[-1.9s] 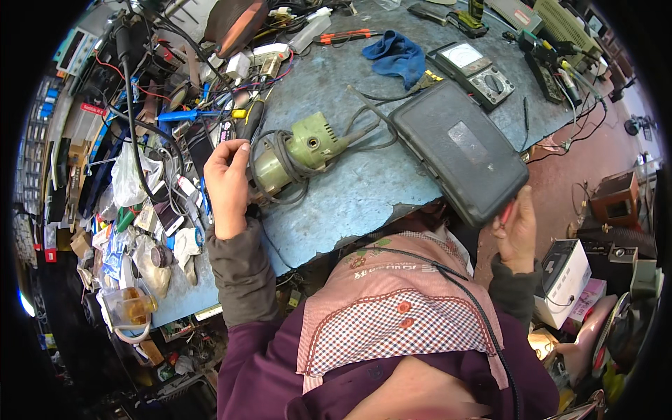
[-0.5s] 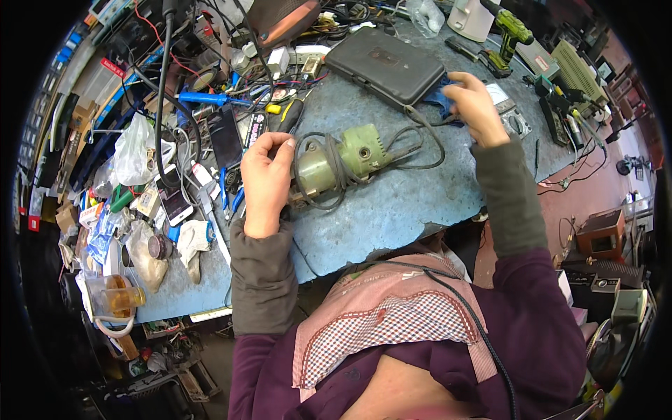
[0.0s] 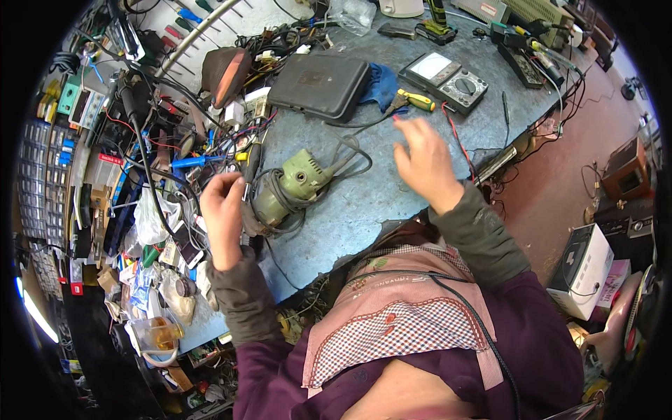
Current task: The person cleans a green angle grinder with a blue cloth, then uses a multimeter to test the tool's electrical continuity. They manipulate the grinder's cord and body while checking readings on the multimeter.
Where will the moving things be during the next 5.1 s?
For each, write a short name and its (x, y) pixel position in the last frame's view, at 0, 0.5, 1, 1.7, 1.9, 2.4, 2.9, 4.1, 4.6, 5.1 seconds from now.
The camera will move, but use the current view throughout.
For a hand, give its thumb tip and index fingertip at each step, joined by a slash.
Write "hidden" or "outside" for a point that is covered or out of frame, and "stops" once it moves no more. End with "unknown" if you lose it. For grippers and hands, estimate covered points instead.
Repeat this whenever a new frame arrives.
green corded power tool (grinder/trimmer): (284, 191) (284, 191) (293, 187) (336, 171) (343, 172) (334, 178) stops
red multimeter probe with lead: (460, 147) (460, 147) (460, 147) (460, 147) (478, 183) (469, 189) (461, 198) (459, 186) (426, 228) (361, 265)
black multimeter probe with lead: hidden hidden hidden hidden hidden (486, 186) hidden hidden (477, 125) (463, 202)
small red-handled screwdriver: (399, 121) (412, 129) stops
left hand: (243, 176)/(242, 174) (292, 133)/(290, 127) (308, 203)/(285, 164) (314, 148)/(331, 145) (328, 149)/(343, 158) (308, 161)/(323, 174) (319, 187)/(311, 175) (472, 166)/(466, 148) (439, 218)/(449, 225) (369, 251)/(373, 250)
right hand: (401, 144)/(397, 126) (385, 163)/(387, 160) (383, 163)/(385, 160) (483, 179)/(492, 166) (472, 190)/(482, 176) (468, 182)/(475, 167) (469, 188)/(470, 162) (455, 206)/(440, 200) (480, 112)/(447, 99) (433, 220)/(429, 227)

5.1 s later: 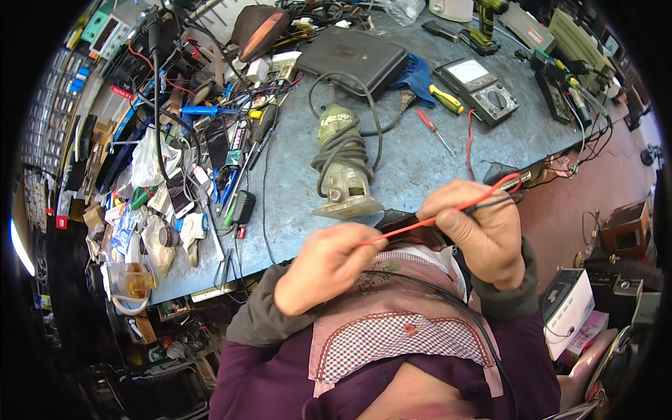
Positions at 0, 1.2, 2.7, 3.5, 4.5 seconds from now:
red multimeter probe with lead: (373, 239) (312, 151) (301, 163) stops
black multimeter probe with lead: (478, 205) (421, 128) (383, 134) stops
left hand: (367, 234)/(370, 234) (288, 142)/(301, 148) (284, 153)/(292, 152) (285, 156)/(294, 154) (293, 157)/(296, 155)
right hand: (444, 215)/(437, 222) (439, 116)/(432, 117) (387, 133)/(385, 136) stops

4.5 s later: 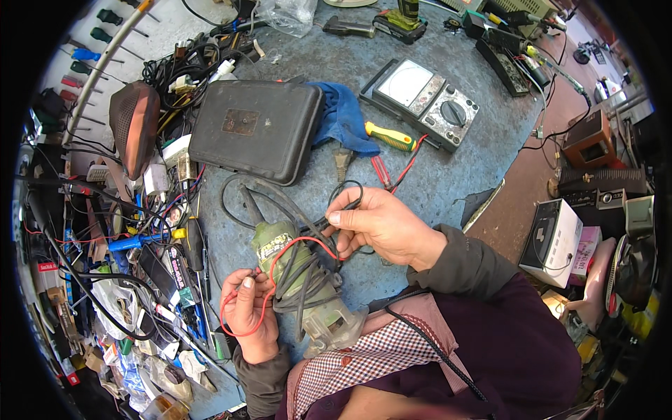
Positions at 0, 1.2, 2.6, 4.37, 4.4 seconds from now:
black multimeter probe with lead: (326, 220) (330, 218) (337, 209) (324, 227) (324, 226)
left hand: (243, 280)/(245, 271) (250, 277)/(251, 268) (250, 271)/(251, 261) (250, 266)/(254, 258) (250, 266)/(253, 258)
right hand: (332, 215)/(330, 216) (338, 212)/(336, 210) (350, 215)/(368, 167) (340, 223)/(330, 224) (340, 223)/(330, 224)

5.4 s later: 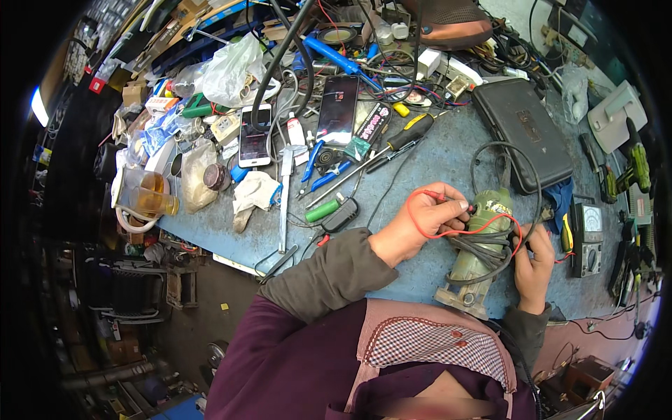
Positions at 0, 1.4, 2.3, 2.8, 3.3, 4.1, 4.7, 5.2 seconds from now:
black multimeter probe with lead: (522, 235) (508, 219) (514, 223) (526, 222) stops
left hand: (461, 203)/(462, 202) (324, 113)/(305, 95) (331, 120)/(300, 95) (340, 127)/(308, 92) (332, 101)/(305, 94) (341, 120)/(311, 95) (326, 121)/(306, 102) (322, 140)/(317, 133)
right hand: (520, 241)/(517, 229) (522, 224)/(520, 217) (527, 224)/(527, 219) (535, 227)/(532, 220) stops

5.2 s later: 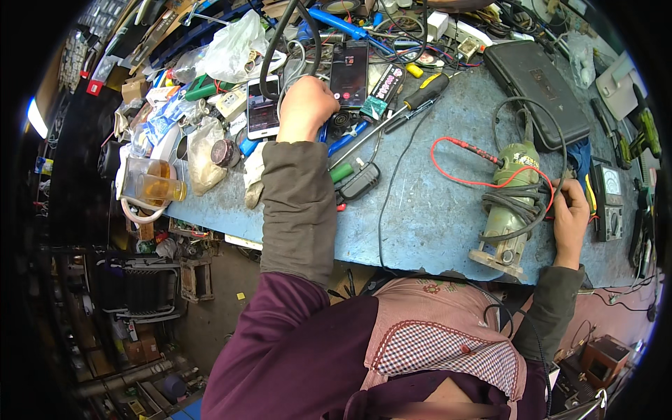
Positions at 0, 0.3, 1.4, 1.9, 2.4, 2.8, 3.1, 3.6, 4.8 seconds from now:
left hand: (334, 109)/(328, 102) (333, 105)/(326, 98) (345, 83)/(310, 65) (345, 85)/(313, 67) (345, 85)/(314, 67) (347, 89)/(313, 67) (352, 92)/(318, 67) (345, 83)/(313, 66) (332, 69)/(320, 59)

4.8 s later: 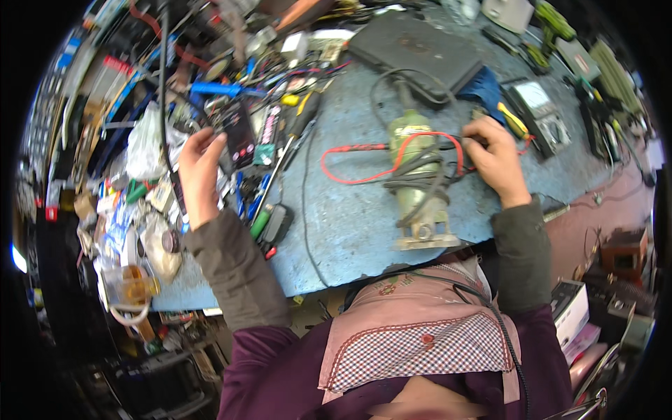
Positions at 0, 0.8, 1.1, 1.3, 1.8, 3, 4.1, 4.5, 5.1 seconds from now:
black multimeter probe with lead: (455, 144) (438, 147) (434, 146) (434, 145) (434, 146) (429, 146) (431, 141) stops
left hand: (221, 136)/(211, 131) (358, 157)/(363, 146) (352, 154)/(359, 142) (353, 154)/(360, 142) unknown
right hand: (466, 141)/(463, 134) (451, 150)/(445, 144) (445, 153)/(444, 150) (442, 153)/(441, 151) (443, 153)/(442, 151) (443, 151)/(441, 149) (440, 142)/(435, 143) stops

